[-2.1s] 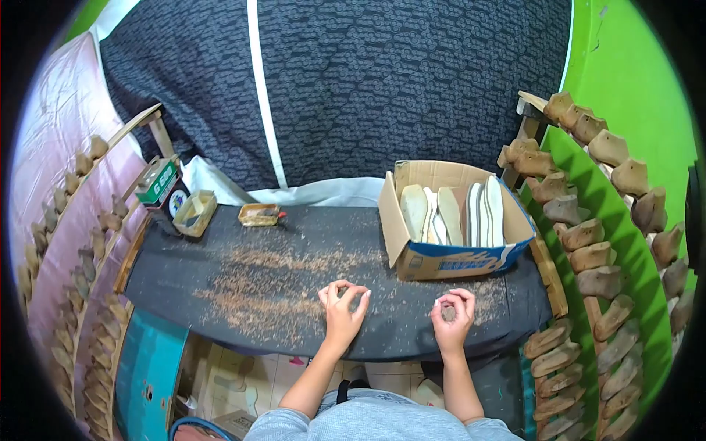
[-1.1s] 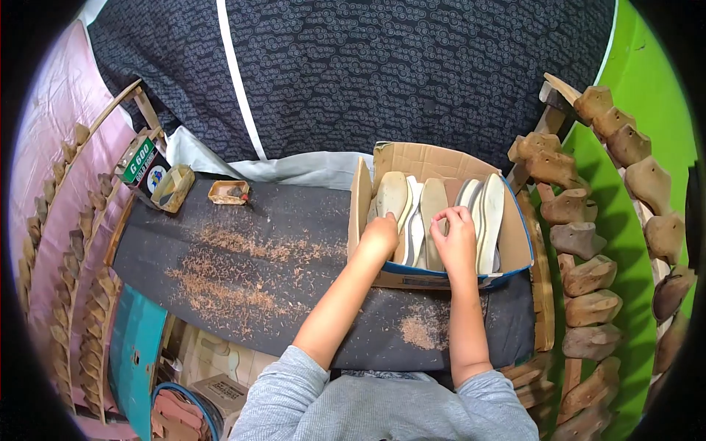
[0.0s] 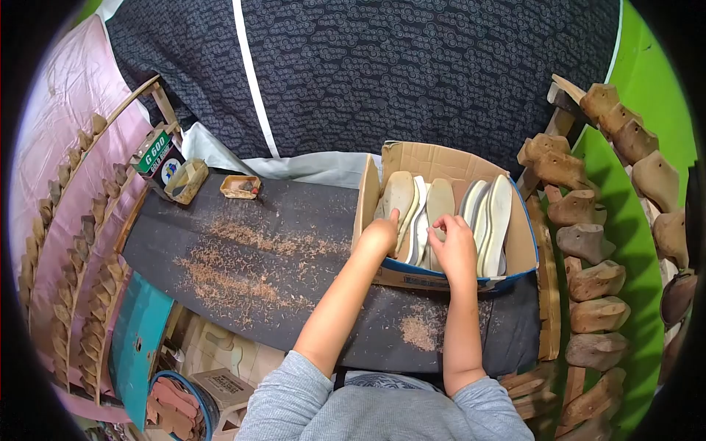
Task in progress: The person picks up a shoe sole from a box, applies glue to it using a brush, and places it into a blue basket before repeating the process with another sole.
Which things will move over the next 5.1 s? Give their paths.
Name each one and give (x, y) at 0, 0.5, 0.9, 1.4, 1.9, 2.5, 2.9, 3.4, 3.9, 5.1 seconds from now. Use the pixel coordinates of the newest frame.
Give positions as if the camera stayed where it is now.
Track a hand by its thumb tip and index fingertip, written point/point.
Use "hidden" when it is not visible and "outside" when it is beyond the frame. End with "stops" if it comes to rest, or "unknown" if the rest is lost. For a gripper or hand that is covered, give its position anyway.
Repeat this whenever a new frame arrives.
pink shoe sole: hidden hidden (403, 203) (342, 213) (267, 212) (205, 231) (204, 228) stops
glue brush with black and red handle: (250, 190) (250, 190) (250, 190) (250, 190) (250, 190) (250, 190) (250, 190) (250, 190) (251, 187) (245, 173)
left hand: (392, 260)/(392, 210) (415, 252)/(408, 217) (401, 206)/(400, 193) (343, 258)/(316, 231) (240, 241)/(244, 233) (199, 232)/(205, 222) (197, 228)/(206, 222) (193, 226)/(203, 220) stops
right hand: (432, 231)/(440, 227) (431, 231)/(439, 229) (442, 219)/(447, 216) (360, 230)/(354, 220) (280, 248)/(283, 238) (203, 249)/(203, 226) (199, 244)/(202, 225) (219, 220)/(212, 210) (246, 191)/(252, 182) (237, 163)/(243, 164)

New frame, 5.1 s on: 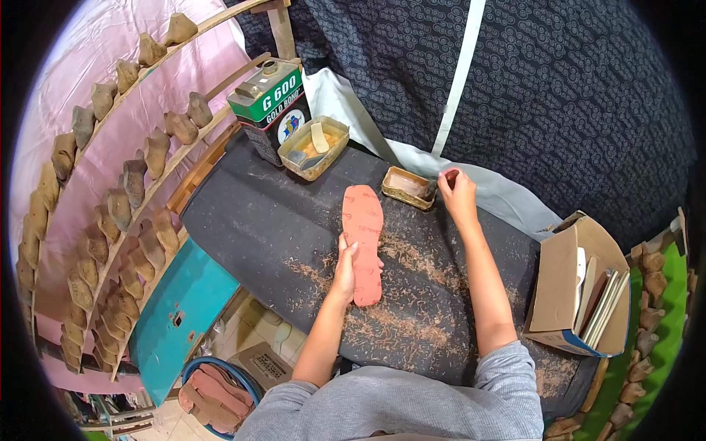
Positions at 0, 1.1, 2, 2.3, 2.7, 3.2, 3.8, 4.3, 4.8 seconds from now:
pink shoe sole: (363, 244) (375, 251) (389, 258) (389, 258) (375, 253) (366, 243) (350, 232) (351, 230) (341, 230)
glue brush with black and red handle: (439, 183) (419, 292) (436, 277) (430, 291) (407, 304) (399, 321) (389, 303) (386, 323) (395, 335)
left hand: (354, 243)/(355, 229) (338, 256)/(380, 254) (354, 260)/(396, 258) (360, 259)/(397, 256) (344, 253)/(389, 251) (333, 244)/(381, 244) (322, 236)/(360, 224) (320, 228)/(363, 213) (313, 232)/(351, 216)
right hand: (443, 172)/(448, 175) (417, 318)/(434, 291) (437, 305)/(451, 291) (436, 313)/(445, 296) (405, 330)/(414, 316) (395, 347)/(400, 329) (386, 342)/(394, 325) (383, 359)/(387, 343) (395, 358)/(398, 344)

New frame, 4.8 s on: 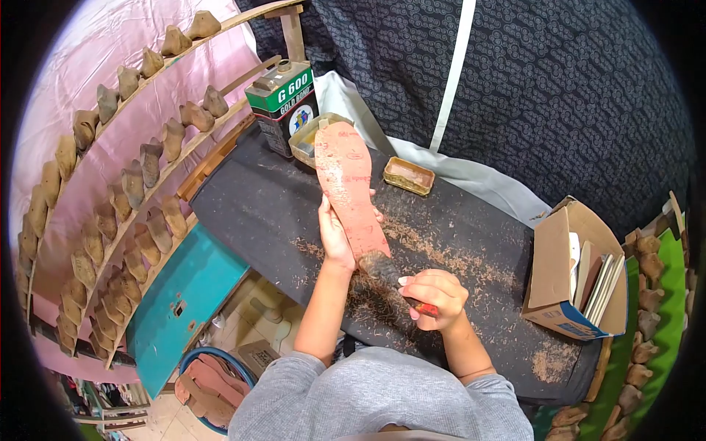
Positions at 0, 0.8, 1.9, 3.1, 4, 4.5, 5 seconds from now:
pink shoe sole: (350, 194) (397, 222) (386, 225) (357, 220) (348, 221) (353, 221) (361, 221)
glue brush with black and red handle: (399, 286) (451, 230) (463, 201) (417, 165) (418, 166) (429, 165) (443, 149)
left hand: (324, 195)/(358, 181) (366, 214)/(400, 213) (354, 215)/(396, 226) (333, 219)/(345, 201) (317, 216)/(354, 213) (321, 219)/(363, 220) (336, 222)/(369, 217)
right hand: (401, 304)/(403, 287) (454, 254)/(458, 231) (464, 224)/(469, 211) (426, 171)/(423, 163) (431, 167)/(423, 161) (436, 159)/(434, 156) (465, 148)/(457, 146)

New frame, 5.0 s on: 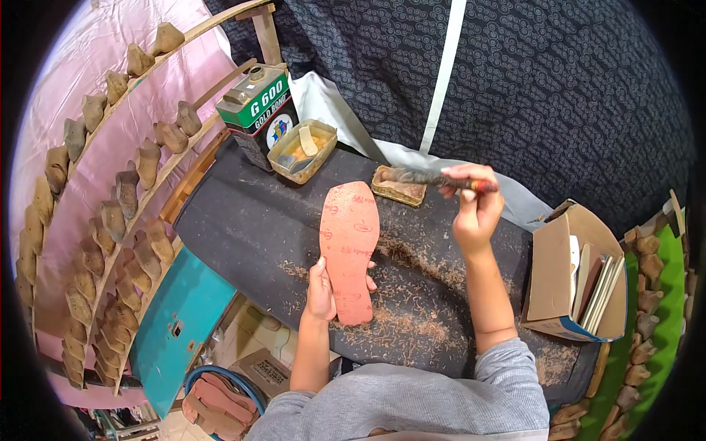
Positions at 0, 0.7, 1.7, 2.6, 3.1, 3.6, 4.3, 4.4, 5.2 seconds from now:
pink shoe sole: (349, 252) (350, 263) (358, 271) (344, 249) (324, 235) (304, 228) (319, 224) (327, 223) (299, 225)
glue brush with black and red handle: (439, 180) (411, 224) (408, 297) (410, 288) (377, 296) (374, 301) (399, 304) (385, 296) (411, 310)
left hand: (321, 256)/(357, 248) (319, 263)/(359, 257) (332, 263)/(370, 258) (313, 252)/(347, 236) (291, 241)/(317, 216) (274, 230)/(308, 213) (287, 219)/(327, 202) (292, 218)/(331, 203) (269, 220)/(300, 197)
right hand: (465, 179)/(455, 174) (423, 238)/(424, 228) (414, 315)/(411, 311) (413, 303)/(416, 298) (387, 313)/(387, 307) (385, 315)/(384, 306) (409, 316)/(411, 307) (395, 312)/(395, 303) (426, 315)/(422, 312)

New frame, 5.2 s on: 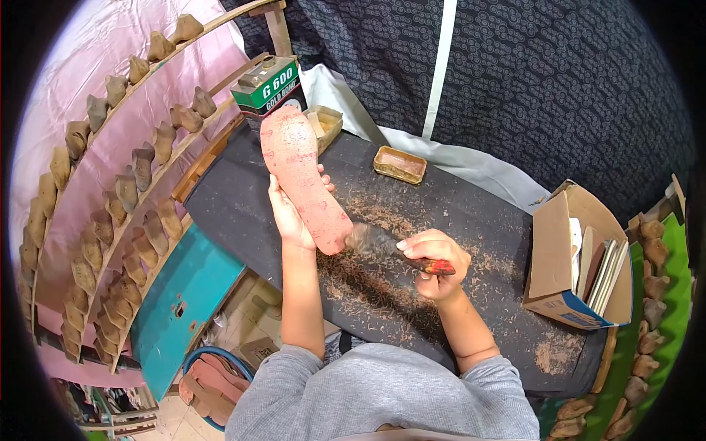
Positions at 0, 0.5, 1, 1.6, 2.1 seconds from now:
pink shoe sole: (301, 181) (286, 179) (286, 184) (283, 184) (301, 198)
glue brush with black and red handle: (400, 250) (395, 258) (395, 248) (374, 239) (442, 164)
left hand: (274, 176)/(303, 156) (261, 178)/(287, 154) (261, 182)/(284, 158) (260, 185)/(282, 161) (278, 196)/(300, 178)
right hand: (417, 259)/(410, 250) (411, 265)/(405, 252) (402, 251)/(402, 242) (391, 248)/(383, 236) (458, 171)/(453, 162)

